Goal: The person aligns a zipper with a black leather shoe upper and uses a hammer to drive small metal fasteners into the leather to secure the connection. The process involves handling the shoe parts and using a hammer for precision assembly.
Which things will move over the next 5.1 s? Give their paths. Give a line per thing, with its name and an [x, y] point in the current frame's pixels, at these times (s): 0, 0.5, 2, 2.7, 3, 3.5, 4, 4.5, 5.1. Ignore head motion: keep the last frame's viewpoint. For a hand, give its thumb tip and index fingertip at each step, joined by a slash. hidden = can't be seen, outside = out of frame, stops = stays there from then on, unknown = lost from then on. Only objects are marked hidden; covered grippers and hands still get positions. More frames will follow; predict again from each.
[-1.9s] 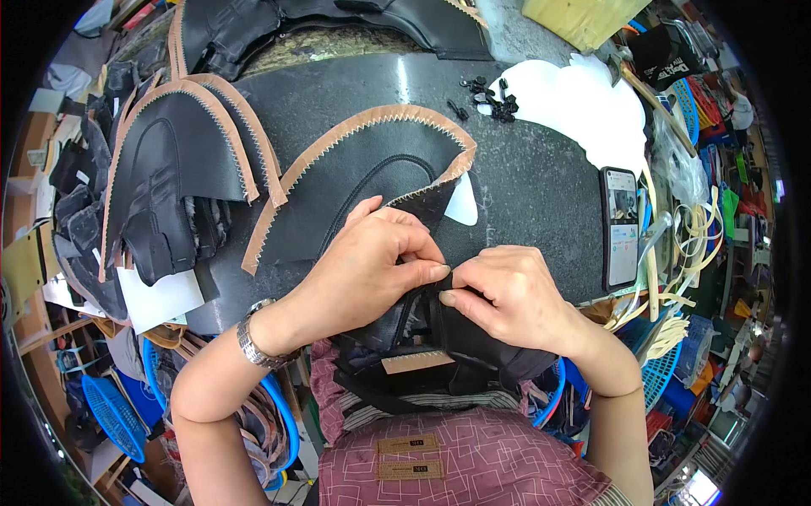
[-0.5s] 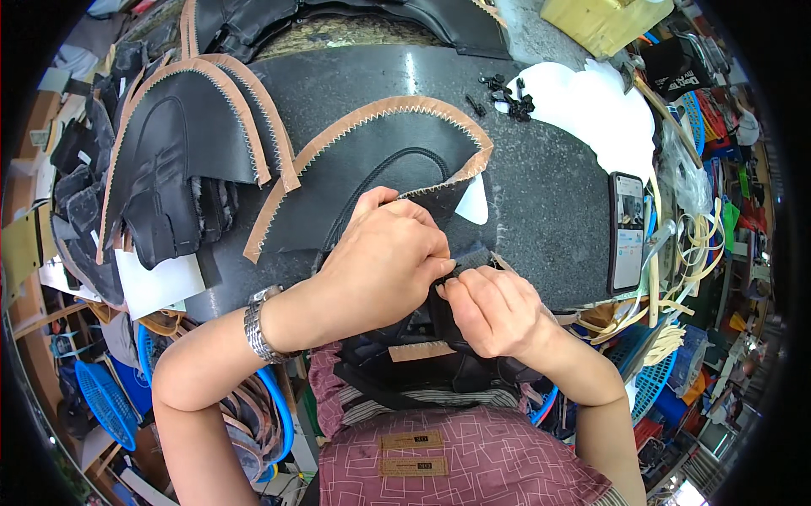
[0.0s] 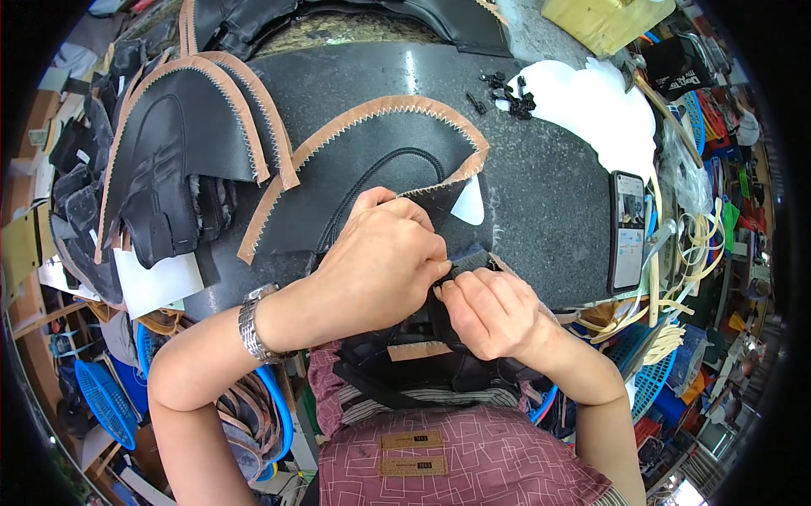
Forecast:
black leather shoe vamp with tan trim: [370, 171] [369, 173] [371, 172] [371, 174] [369, 153] [395, 194] [285, 15] outside outside
black leather shoe vamp with tan trim: [265, 125] [265, 125] [265, 125] [265, 125] [265, 125] [265, 125] [265, 125] [243, 126] [412, 179]
black leather shoe vamp with tan trim: [175, 152] [175, 152] [175, 152] [175, 152] [175, 152] [175, 152] [175, 152] [161, 115] [207, 132]
black leather heel panel with zipper: [488, 316] [486, 317] [486, 315] [485, 318] [493, 284] [508, 316] [547, 87] [442, 5] [442, 5]
left hand: [438, 269]/[431, 264] [438, 270]/[430, 264] [438, 276]/[430, 268] [435, 282]/[429, 272] [437, 229]/[427, 226] [351, 176]/[317, 126] unknown
right hand: [450, 297]/[451, 288] [442, 307]/[448, 302] [441, 300]/[448, 296] [441, 311]/[444, 308] [435, 341]/[439, 334] [516, 301]/[544, 257] [570, 13]/[578, 24] [252, 92]/[257, 126] [473, 255]/[483, 262]

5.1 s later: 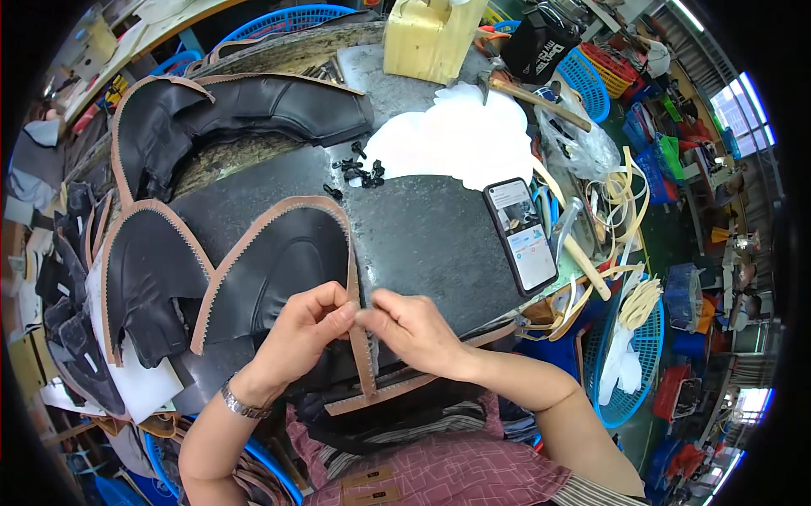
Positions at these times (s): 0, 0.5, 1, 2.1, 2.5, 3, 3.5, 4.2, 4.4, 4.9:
black leather shoe vamp with tan trim: [285, 278] [285, 272] [286, 263] [301, 266] [302, 267] [300, 268] [303, 269] [293, 269] [295, 266] [283, 272]
black leather heel panel with zipper: [405, 411] [405, 411] [405, 411] [405, 411] [405, 411] [405, 411] [405, 411] [436, 329] [412, 328] [416, 338]
small black zipper slider: hidden hidden hidden [392, 264] [366, 306] [366, 309] [368, 320] [362, 319] [359, 320] [354, 322]
left hand: [355, 311]/[345, 323] [309, 302]/[308, 302] [342, 331]/[341, 318] [362, 322]/[360, 313] [362, 322]/[363, 311] [362, 316]/[359, 304] [362, 315]/[363, 308] [350, 329]/[354, 319] [359, 342]/[359, 334] [358, 349]/[361, 342]
right hand: [357, 317]/[377, 318] [360, 320]/[357, 298] [358, 307]/[360, 299] [388, 275]/[383, 266] [370, 305]/[362, 293] [371, 309]/[363, 292] [380, 341]/[369, 325] [440, 297]/[453, 290] [403, 289]/[418, 277] [354, 302]/[359, 284]

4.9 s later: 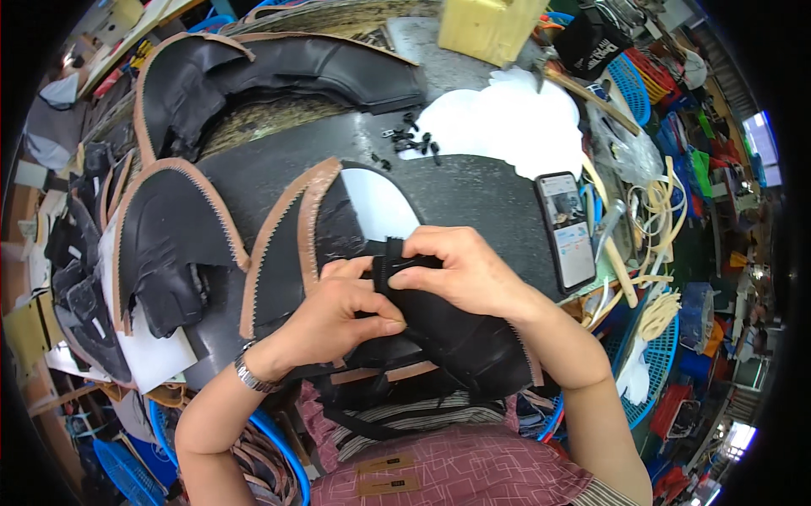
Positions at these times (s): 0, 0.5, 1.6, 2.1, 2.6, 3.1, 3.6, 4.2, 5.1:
black leather shoe vamp with tan trim: [319, 243] [316, 242] [323, 241] [320, 245] [325, 244] [324, 245] [326, 245] [327, 231] [348, 241]
black leather heel panel with zipper: [456, 326] [459, 346] [459, 355] [462, 357] [464, 350] [464, 351] [468, 354] [473, 357] [473, 335]
small black zipper slider: [394, 303] [388, 305] [386, 325] hidden hidden hidden hidden hidden hidden
left hand: [393, 333]/[397, 326] [383, 281]/[388, 282] [385, 291]/[380, 293] [386, 294]/[378, 292] [389, 295]/[379, 294] [384, 303]/[378, 303] [387, 306]/[377, 304] [401, 290]/[395, 285] [279, 229]/[274, 215]
right hand: [398, 282]/[402, 264] [406, 331]/[424, 317] [403, 322]/[393, 306] [403, 339]/[396, 322] [407, 321]/[400, 312] [401, 335]/[399, 324] [402, 341]/[398, 327] [404, 324]/[410, 318] [476, 309]/[490, 304]

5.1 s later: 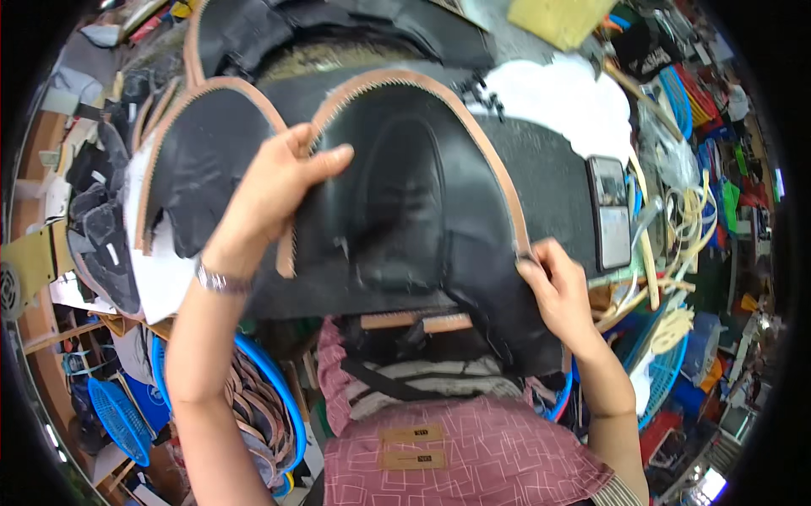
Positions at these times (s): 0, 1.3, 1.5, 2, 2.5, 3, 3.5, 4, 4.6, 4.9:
black leather shoe vamp with tan trim: [403, 183] [245, 20] stops
black leather shoe vamp with tan trim: [203, 158] [379, 168] [388, 168] [397, 159] [393, 158] [381, 157] [378, 158] [377, 161] [376, 160] [371, 165]
black leather heel panel with zipper: [504, 304] [421, 19] stops
small black zipper slider: hidden [502, 112] [502, 112] [502, 112] [502, 112] [502, 112] [500, 109] [460, 206] [456, 215] [465, 227]
left hand: [343, 152]/[335, 141] [486, 240]/[453, 221] [469, 225]/[458, 226] [474, 244]/[454, 247] [422, 195]/[417, 208] [423, 239]/[456, 196] [431, 237]/[430, 224] [441, 227]/[438, 218] [443, 222]/[438, 212] [449, 224]/[447, 216]
right hand: [522, 269]/[535, 268] [483, 245]/[469, 230] [483, 218]/[479, 206] [483, 209]/[477, 201] [461, 229]/[463, 209] [437, 234]/[448, 224] [496, 115]/[508, 110] [465, 208]/[452, 203] [460, 225]/[456, 215] [458, 244]/[471, 233]

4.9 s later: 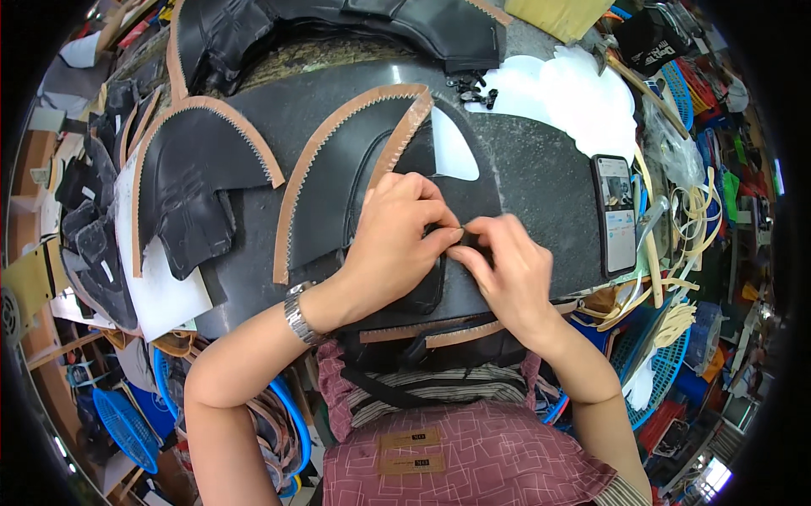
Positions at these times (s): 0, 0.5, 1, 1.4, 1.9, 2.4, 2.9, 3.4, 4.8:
black leather heel panel with zipper: [475, 350] [457, 352] [492, 292] [506, 304] [503, 310] [499, 311] [496, 304] [491, 302] [488, 305]
small black zipper slider: [465, 237] [444, 255] [441, 251] [440, 248] [439, 252] [440, 254] hidden hidden hidden
left hand: [448, 232]/[445, 224] [439, 240]/[433, 237] [439, 267]/[440, 257] [435, 222]/[429, 226] [438, 228]/[429, 228] [441, 235]/[429, 229] [432, 231]/[423, 228] stops
right hand: [457, 253]/[471, 241] [461, 360]/[468, 348] [465, 211]/[482, 194] [468, 266]/[475, 248] [458, 272]/[467, 257] [456, 267]/[471, 255] [453, 266]/[449, 248] [456, 274]/[451, 257] [447, 282]/[445, 271]

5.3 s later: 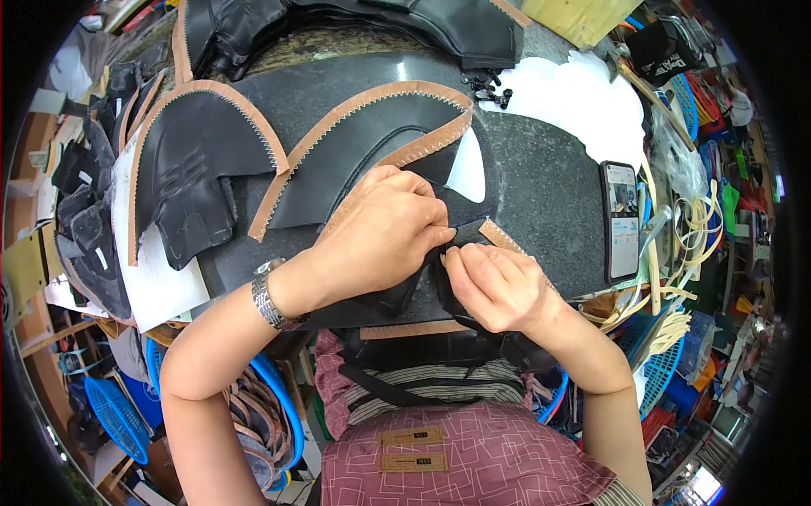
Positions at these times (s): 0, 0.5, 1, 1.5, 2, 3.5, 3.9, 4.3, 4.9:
black leather shoe vamp with tan trim: [370, 159] [370, 160] [371, 159] [370, 159] [371, 161] [371, 162] [380, 169] [375, 155] [409, 182]
black leather heel panel with zipper: [497, 304] [496, 307] [498, 304] [495, 303] [494, 308] [495, 308] [495, 312] [492, 270] [505, 303]
left hand: [443, 236]/[433, 230] [435, 238]/[428, 236] [436, 238]/[430, 235] [440, 239]/[431, 233] [433, 243]/[429, 239] [435, 252]/[430, 245] [437, 263]/[434, 258] [446, 215]/[449, 206] [330, 148]/[312, 125]
right hand: [461, 271]/[456, 258] [453, 290]/[451, 276] [460, 276]/[454, 260] [462, 274]/[454, 256] [453, 292]/[448, 278] [456, 288]/[451, 274] [450, 316]/[445, 303] [450, 305]/[454, 299] [522, 283]/[544, 250]

